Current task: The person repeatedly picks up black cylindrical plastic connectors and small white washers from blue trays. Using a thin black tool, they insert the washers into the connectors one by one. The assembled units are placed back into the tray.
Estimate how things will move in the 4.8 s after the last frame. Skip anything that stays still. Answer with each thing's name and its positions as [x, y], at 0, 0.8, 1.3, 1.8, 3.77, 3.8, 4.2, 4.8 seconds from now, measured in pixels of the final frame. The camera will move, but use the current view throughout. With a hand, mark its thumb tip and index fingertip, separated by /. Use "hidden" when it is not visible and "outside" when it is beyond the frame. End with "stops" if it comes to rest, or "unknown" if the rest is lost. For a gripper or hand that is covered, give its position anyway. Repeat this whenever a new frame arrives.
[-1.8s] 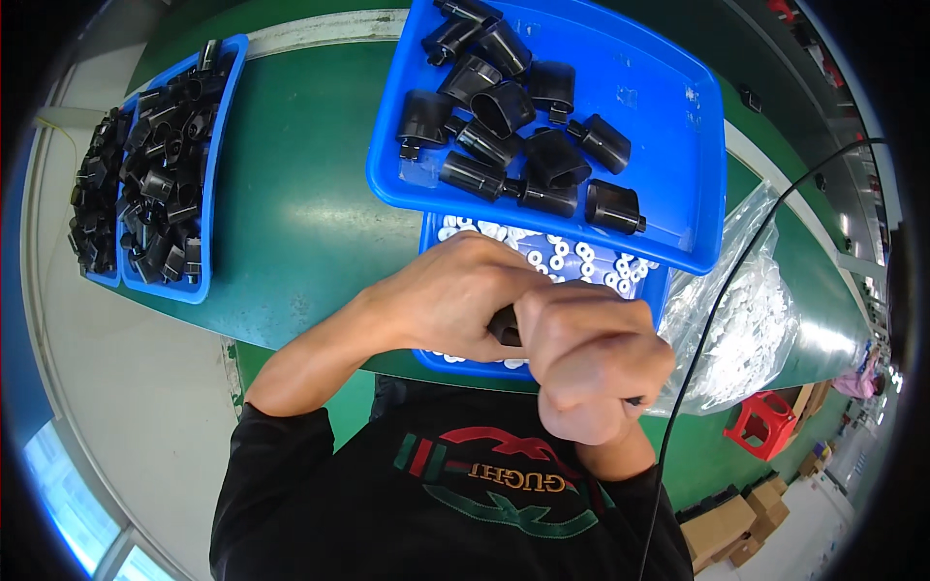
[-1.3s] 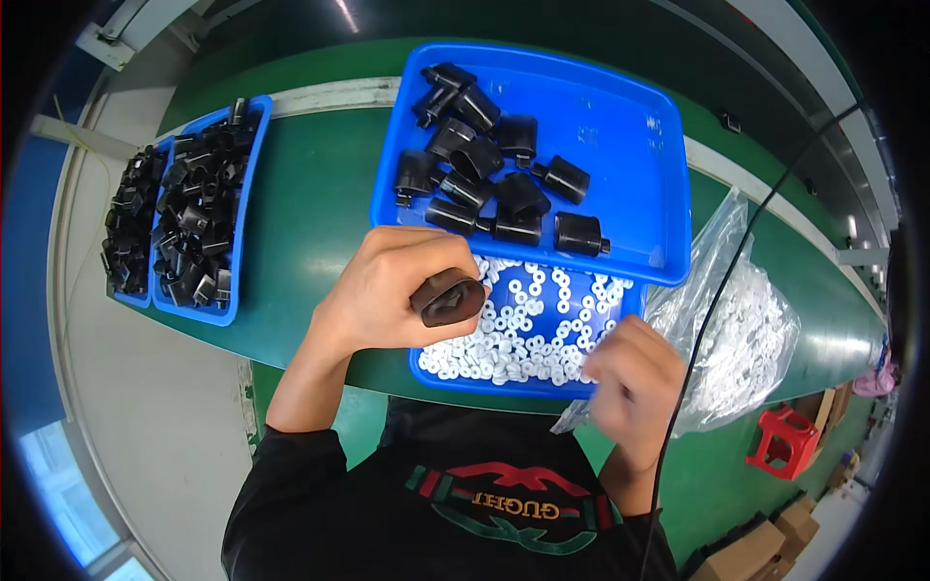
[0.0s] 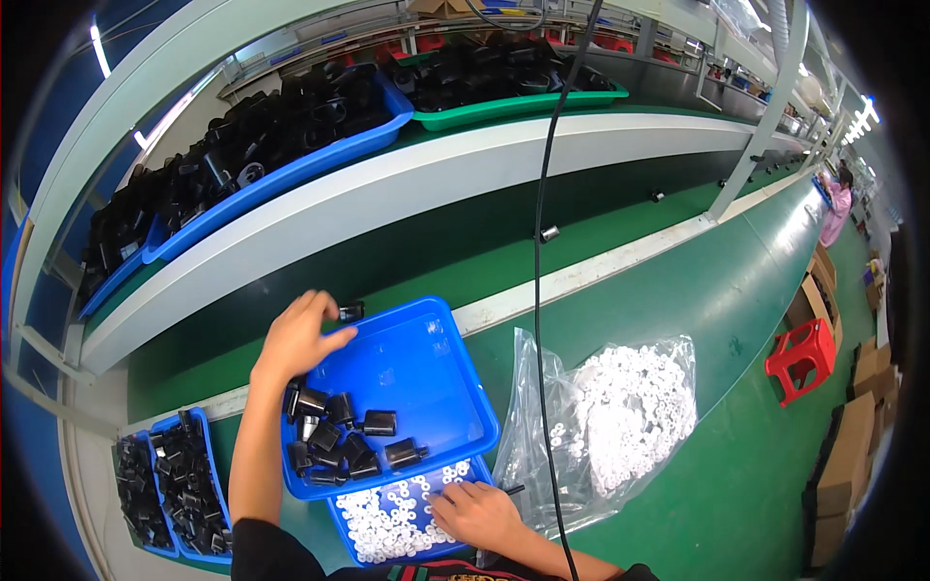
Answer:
thin black rod tool: [511, 491] [510, 486] [512, 488] [485, 499] [422, 556] [424, 555] [397, 554] [352, 549]
black plastic connector: [350, 311] [384, 370] stops
black plastic connector: hidden hidden [345, 395] [331, 470] [363, 559] [365, 558] [362, 528] [370, 545]
left hand: [350, 337]/[329, 317] [367, 417]/[328, 370] [352, 410]/[344, 381] [322, 484]/[331, 462] [359, 580]/[381, 533] [359, 580]/[380, 535] [353, 542]/[373, 508] [391, 555]/[387, 538]
right hand: [440, 512]/[438, 501] [441, 510]/[439, 502] [446, 503]/[439, 499] [447, 504]/[435, 496] [393, 566]/[364, 544] [394, 567]/[366, 544] [404, 541]/[384, 527] outside

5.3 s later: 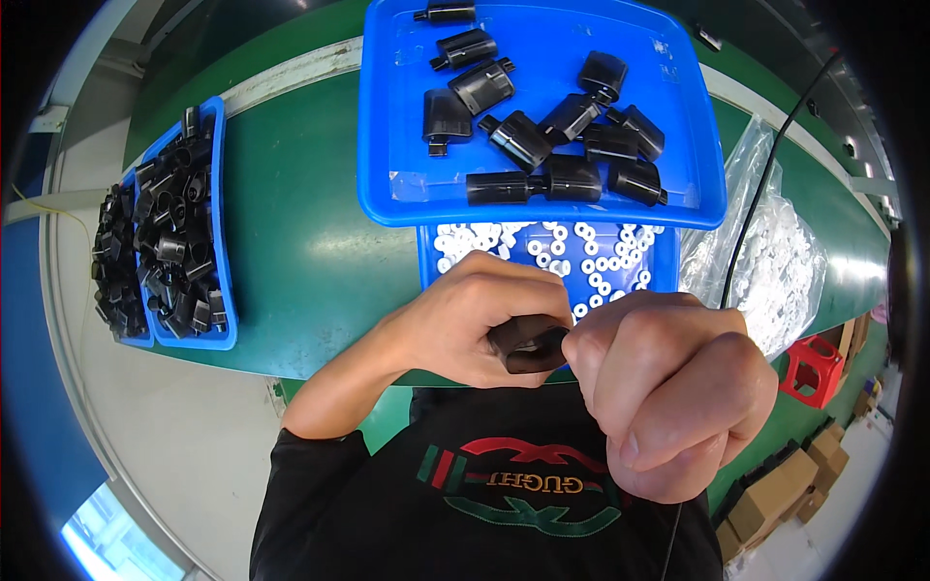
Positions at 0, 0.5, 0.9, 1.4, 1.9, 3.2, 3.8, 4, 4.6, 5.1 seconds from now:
thin black rod tool: [558, 343] [524, 350] [512, 346] [672, 321] [672, 291] [646, 284] [644, 285] [642, 289] [651, 332] [637, 341]
black plastic connector: [526, 343] [535, 347] [506, 333] [435, 329] [532, 52] outside stops
black plastic connector: [448, 13] [448, 13] [448, 13] [448, 13] [448, 13] hidden outside [426, 81] [538, 277] [548, 294]
left hand: [538, 361]/[554, 330] [545, 367]/[555, 332] [526, 357]/[521, 319] [469, 324]/[454, 317] [519, 113]/[448, 86] [474, 52]/outside [426, 12]/outside [417, 114]/[424, 61] [528, 311]/[561, 260] [549, 334]/[556, 264]
right hand: [572, 462]/[623, 455] [578, 415]/[604, 433] [558, 397]/[569, 415] [646, 397]/[670, 407] [581, 300]/[579, 277] [567, 283]/[573, 272] [545, 290]/[566, 275] [554, 294]/[566, 271] [619, 305]/[622, 272] [553, 334]/[574, 299]

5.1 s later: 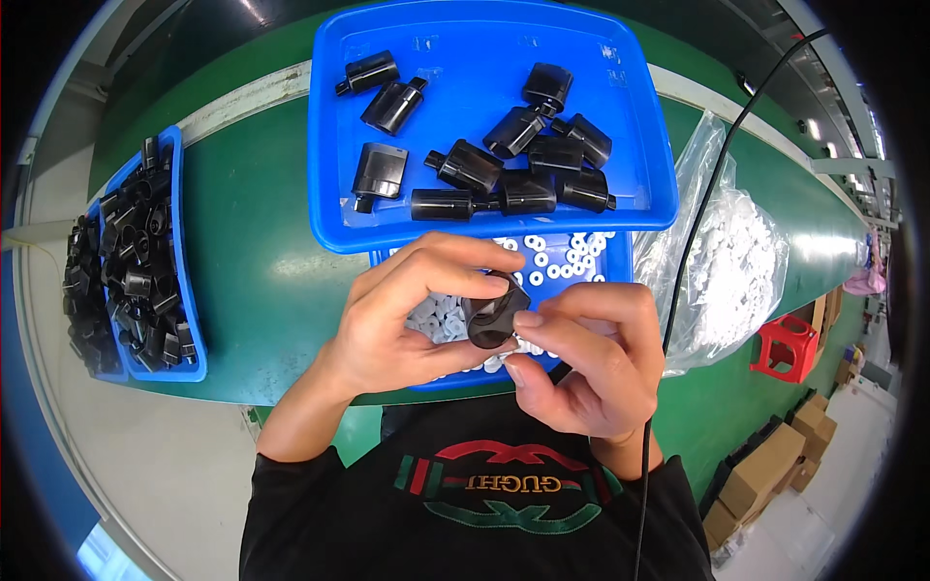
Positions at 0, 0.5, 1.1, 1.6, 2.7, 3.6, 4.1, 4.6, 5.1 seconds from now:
thin black rod tool: [589, 347] [569, 360] [579, 373] [598, 300] [483, 327] [489, 338] [472, 360] [599, 312] [604, 290]
black plastic connector: [494, 311] [495, 316] [528, 332] [484, 354] [471, 330] [465, 332] [461, 353] [416, 307] outside
small white washer: [520, 340] [492, 313] [527, 326] hidden hidden hidden hidden hidden hidden
left hand: [502, 347]/[500, 282] [504, 357]/[503, 251] [316, 277]/[411, 264] [487, 369]/[541, 257] [498, 346]/[488, 306] [494, 331]/[485, 308] [498, 352]/[479, 327] [460, 292]/[437, 287] outside
right hand: [504, 348]/[517, 316] [500, 354]/[526, 292] [528, 350]/[536, 294] [503, 378]/[491, 323] [538, 414]/[559, 428] [557, 415]/[576, 430] [530, 436]/[551, 442] [624, 420]/[652, 424] [508, 308]/[508, 286]

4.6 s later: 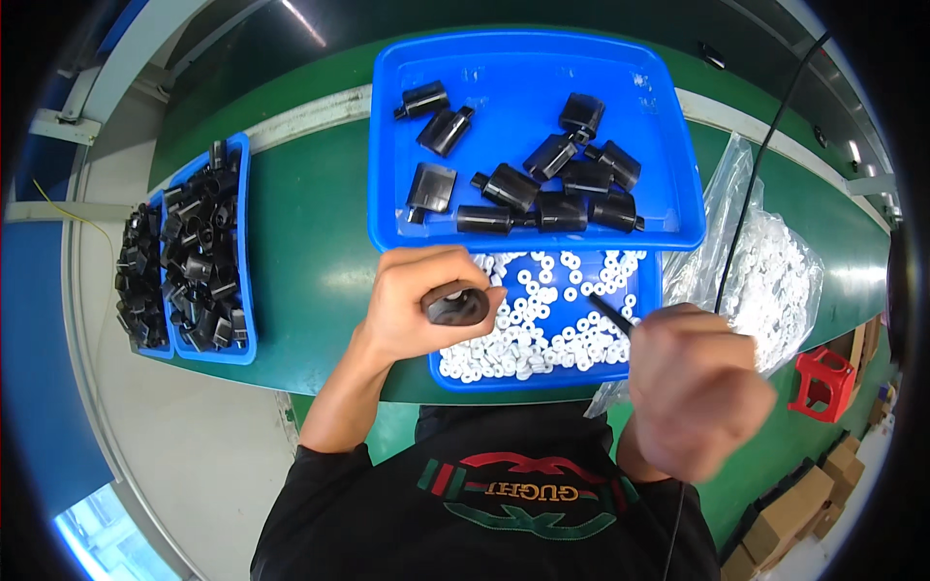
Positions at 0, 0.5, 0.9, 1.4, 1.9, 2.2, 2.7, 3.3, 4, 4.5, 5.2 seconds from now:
thin black rod tool: [613, 315] [636, 310] [624, 305] [629, 308] [640, 308] [651, 311] [616, 377] [602, 375] [611, 408] [638, 421] [541, 352]
black plastic connector: [455, 304] [425, 21] [421, 4] [682, 49] stops
black plastic connector: [423, 100] [423, 100] [423, 100] [442, 106] [462, 113] [445, 179] [507, 297] [523, 314] [537, 350] [528, 365] [520, 353]
left hand: [498, 300]/[477, 294] [465, 20]/[432, 7] [458, 19]/[431, 6] [473, 146]/[440, 91] [495, 125]/[444, 91] [466, 203]/[451, 143] [513, 323]/[534, 274] [525, 351]/[525, 286] [479, 357]/[481, 302] [493, 408]/[543, 345] [547, 378]/[547, 342]
right hand: [631, 417]/[658, 424] [544, 322]/[544, 301] [537, 326]/[542, 322] [538, 327]/[550, 327] [544, 322]/[555, 318] [559, 322]/[567, 323] [565, 346]/[575, 329] [528, 361]/[549, 302] [548, 388]/[556, 335] [586, 399]/[568, 375] [554, 429]/[599, 447]

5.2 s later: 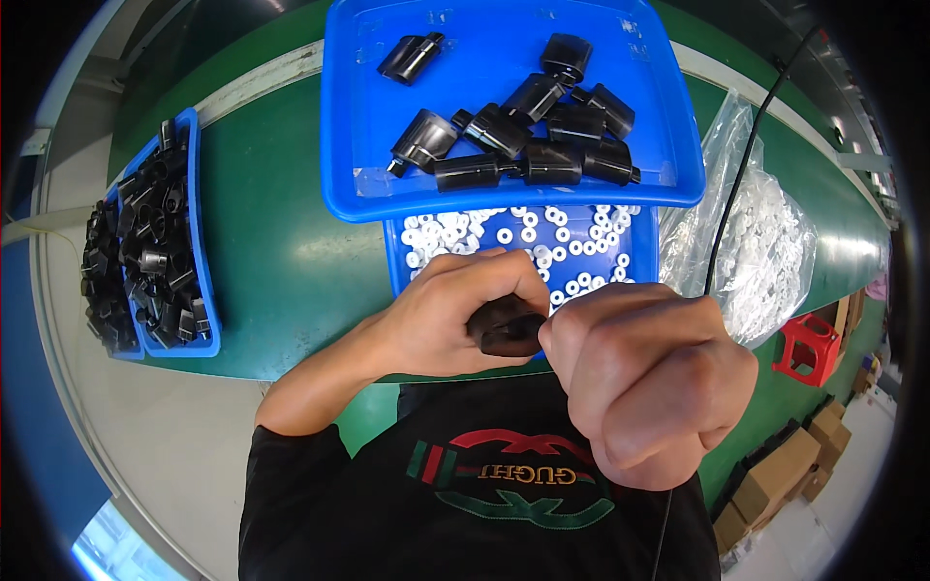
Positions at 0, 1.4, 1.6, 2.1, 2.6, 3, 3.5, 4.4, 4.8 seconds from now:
thin black rod tool: [535, 331] [690, 315] [680, 266] [637, 257] [638, 258] [632, 258] [575, 291] [616, 349] [623, 345]
black plastic connector: [506, 327] [436, 303] [443, 309] outside outside outside stops
black plastic connector: [410, 57] [410, 57] [410, 57] [410, 57] [410, 57] [412, 63] [439, 208] [526, 301] [542, 288]
left hand: [536, 350]/[535, 310] [482, 293]/[463, 274] [476, 301]/[459, 271] outside outside [438, 91]/[420, 50] [443, 252]/[440, 157] [512, 334]/[504, 285] [453, 271]/[418, 253]
right hand: [557, 427]/[613, 447] [677, 440]/[684, 463] [592, 276]/[587, 258] [547, 258]/[551, 247] [551, 255]/[558, 248] [535, 270]/[551, 270] [556, 268]/[560, 256] [521, 343]/[551, 271] [536, 321]/[560, 268]

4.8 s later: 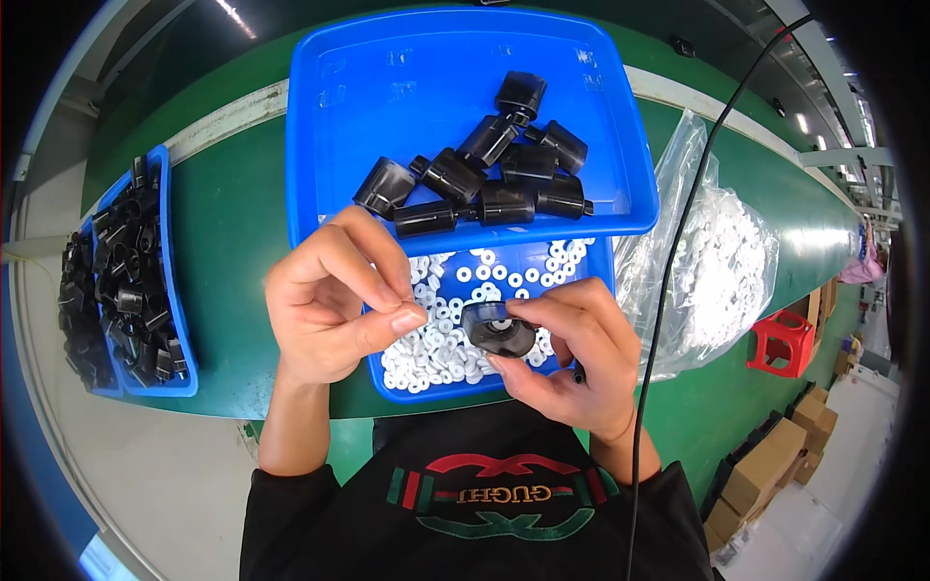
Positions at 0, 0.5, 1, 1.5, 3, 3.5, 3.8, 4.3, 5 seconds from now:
thin black rod tool: [580, 373] [574, 385] [558, 401] [475, 357] [615, 300] [596, 293] [587, 289] [593, 293] [614, 299]
black plastic connector: [498, 328] [498, 338] [460, 365] [448, 355] [401, 331] outside outside outside outside
black plastic connector: [384, 187] [384, 187] [384, 187] [384, 187] [384, 187] [384, 187] [384, 187] [381, 180] [384, 256]
left hand: [415, 317]/[381, 304] [409, 304]/[389, 283] [475, 368]/[502, 317] [480, 346]/[471, 328] [439, 306]/[424, 299] [415, 3]/outside [389, 15]/[360, 9] [400, 194]/[395, 159] [384, 268]/[386, 198]
right hand: [497, 356]/[515, 307] [498, 359]/[514, 315] [482, 393]/[488, 330] [536, 487]/[570, 455] [505, 312]/[515, 282] [498, 305]/[500, 288] [494, 306]/[499, 292] [497, 315]/[497, 295] [515, 305]/[514, 293]

